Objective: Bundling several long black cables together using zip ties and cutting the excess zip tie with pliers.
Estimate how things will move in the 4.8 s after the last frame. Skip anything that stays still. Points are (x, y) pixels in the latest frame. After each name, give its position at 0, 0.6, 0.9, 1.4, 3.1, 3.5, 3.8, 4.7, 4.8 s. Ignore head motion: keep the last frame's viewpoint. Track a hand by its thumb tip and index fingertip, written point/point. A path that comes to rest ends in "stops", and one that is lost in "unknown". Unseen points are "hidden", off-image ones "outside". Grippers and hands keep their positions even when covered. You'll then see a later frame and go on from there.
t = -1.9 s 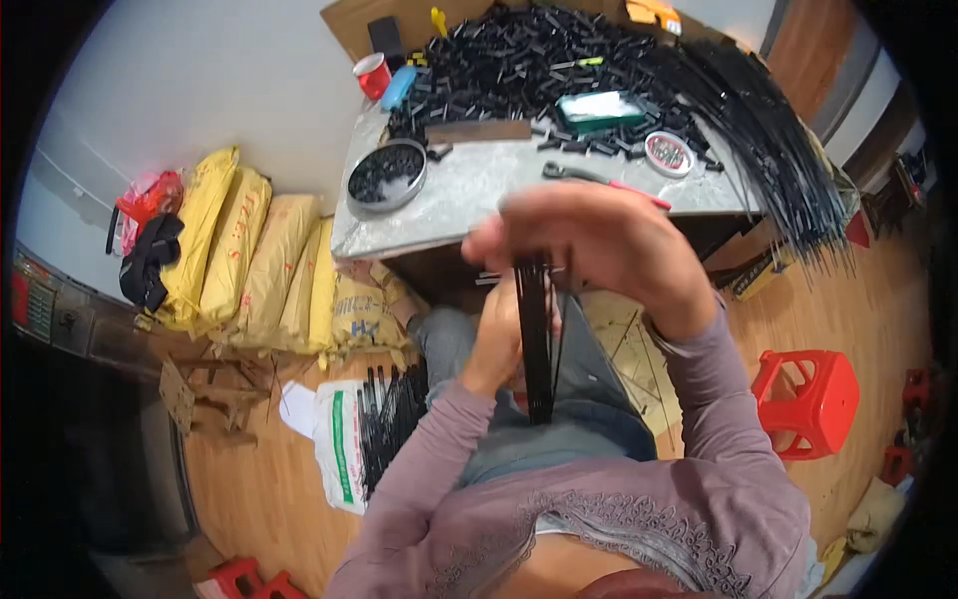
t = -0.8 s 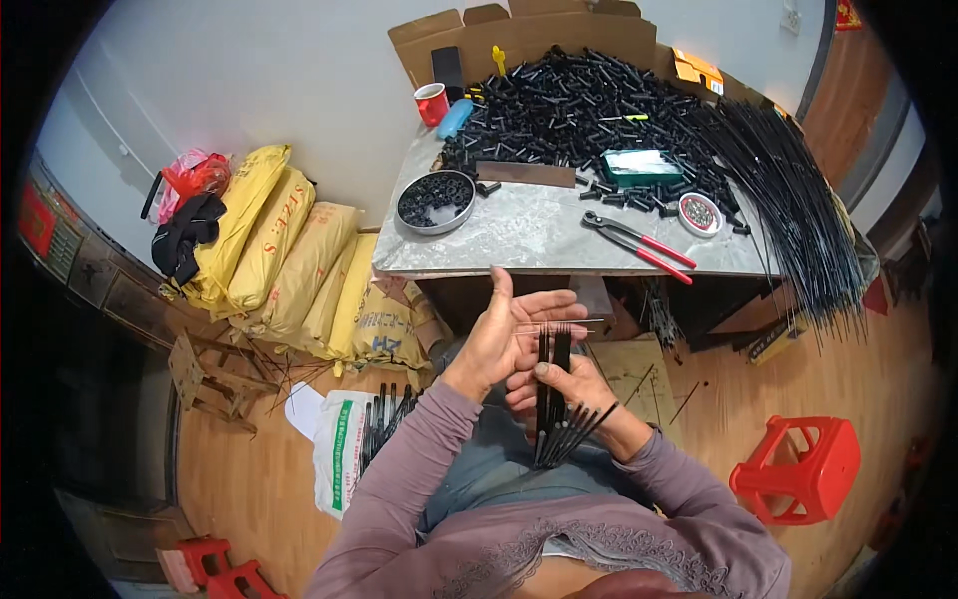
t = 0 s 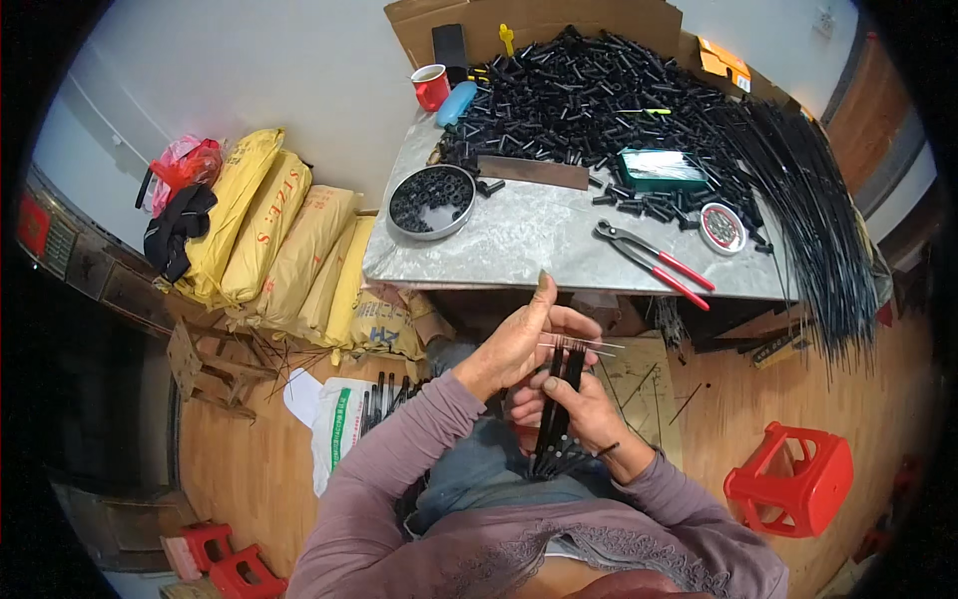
bundle of long black rods with wires: (552, 427) (591, 374) (594, 376) (594, 387) (524, 491) stops
black plastic flanged tube: hidden hidden hidden hidden (463, 346) (474, 342) stops
left hand: (544, 273)/(591, 323) (501, 81)/(510, 75) (530, 86)/(520, 84) (546, 129)/(533, 111) (494, 349)/(502, 334) (500, 347)/(505, 335) (511, 342)/(512, 331) (515, 347)/(512, 337) (515, 349)/(512, 338)
right hand: (550, 378)/(535, 381) (579, 356)/(571, 358) (586, 351)/(574, 355) (593, 349)/(576, 353) (527, 399)/(506, 387) (524, 401)/(507, 401) (534, 400)/(515, 399) (527, 401)/(511, 403) (520, 405)/(511, 399)

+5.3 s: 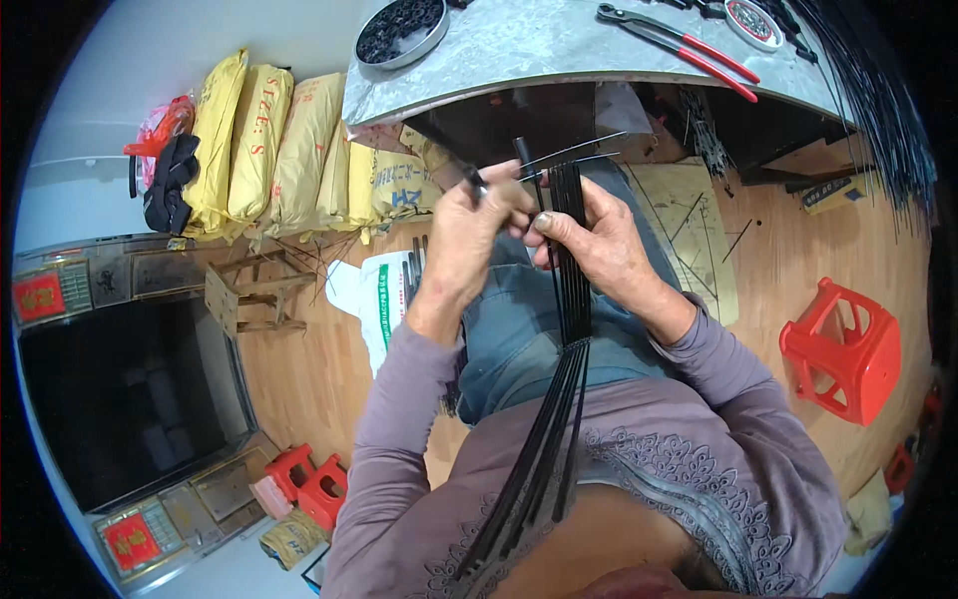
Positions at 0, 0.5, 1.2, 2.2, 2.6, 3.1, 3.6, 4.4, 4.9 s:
bundle of long black rods with wires: (575, 320) (568, 320) (566, 327) (557, 328) (558, 330) (556, 331) (556, 331) (560, 328) (566, 332)
black plastic flanged tube: (474, 183) (460, 190) (464, 198) (495, 135) (500, 141) (500, 141) (492, 145) (484, 148) (500, 147)
small black plastic cap: (524, 156) (506, 155) (506, 164) hidden hidden hidden hidden hidden hidden
left hand: (511, 178)/(521, 169) (514, 183)/(508, 164) (509, 188)/(514, 171) (489, 109)/(538, 138) (502, 123)/(512, 111) (510, 131)/(509, 115) (482, 132)/(508, 126) (510, 199)/(503, 169) (518, 203)/(516, 167)
right hand: (541, 214)/(537, 199) (530, 229)/(528, 224) (533, 223)/(536, 245) (520, 210)/(518, 197) (521, 204)/(523, 199) (521, 200)/(522, 197) (520, 200)/(517, 200) (516, 232)/(517, 226) (535, 222)/(523, 232)

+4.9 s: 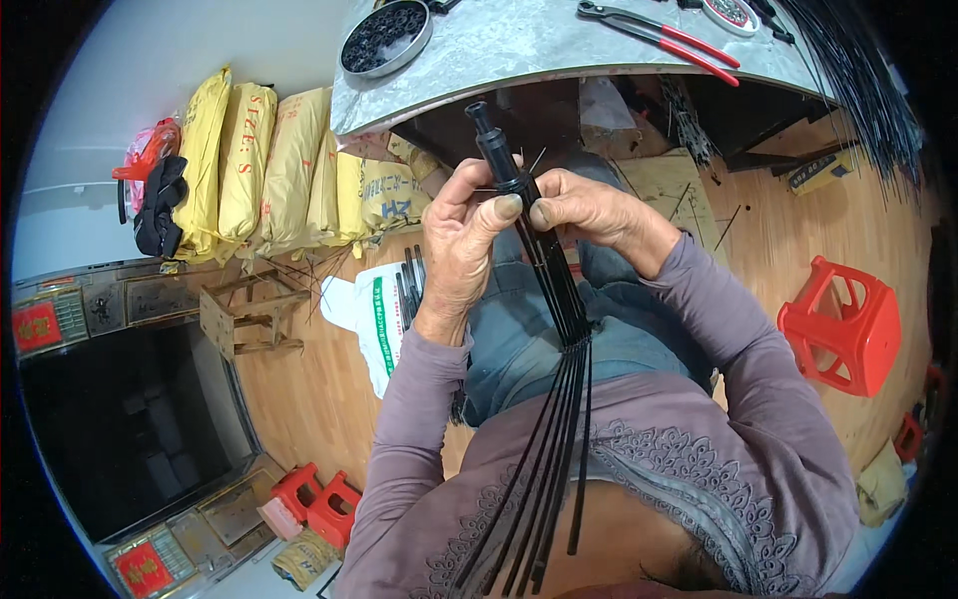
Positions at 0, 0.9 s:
right hand: (532, 216)/(520, 228) (520, 214)/(498, 206)

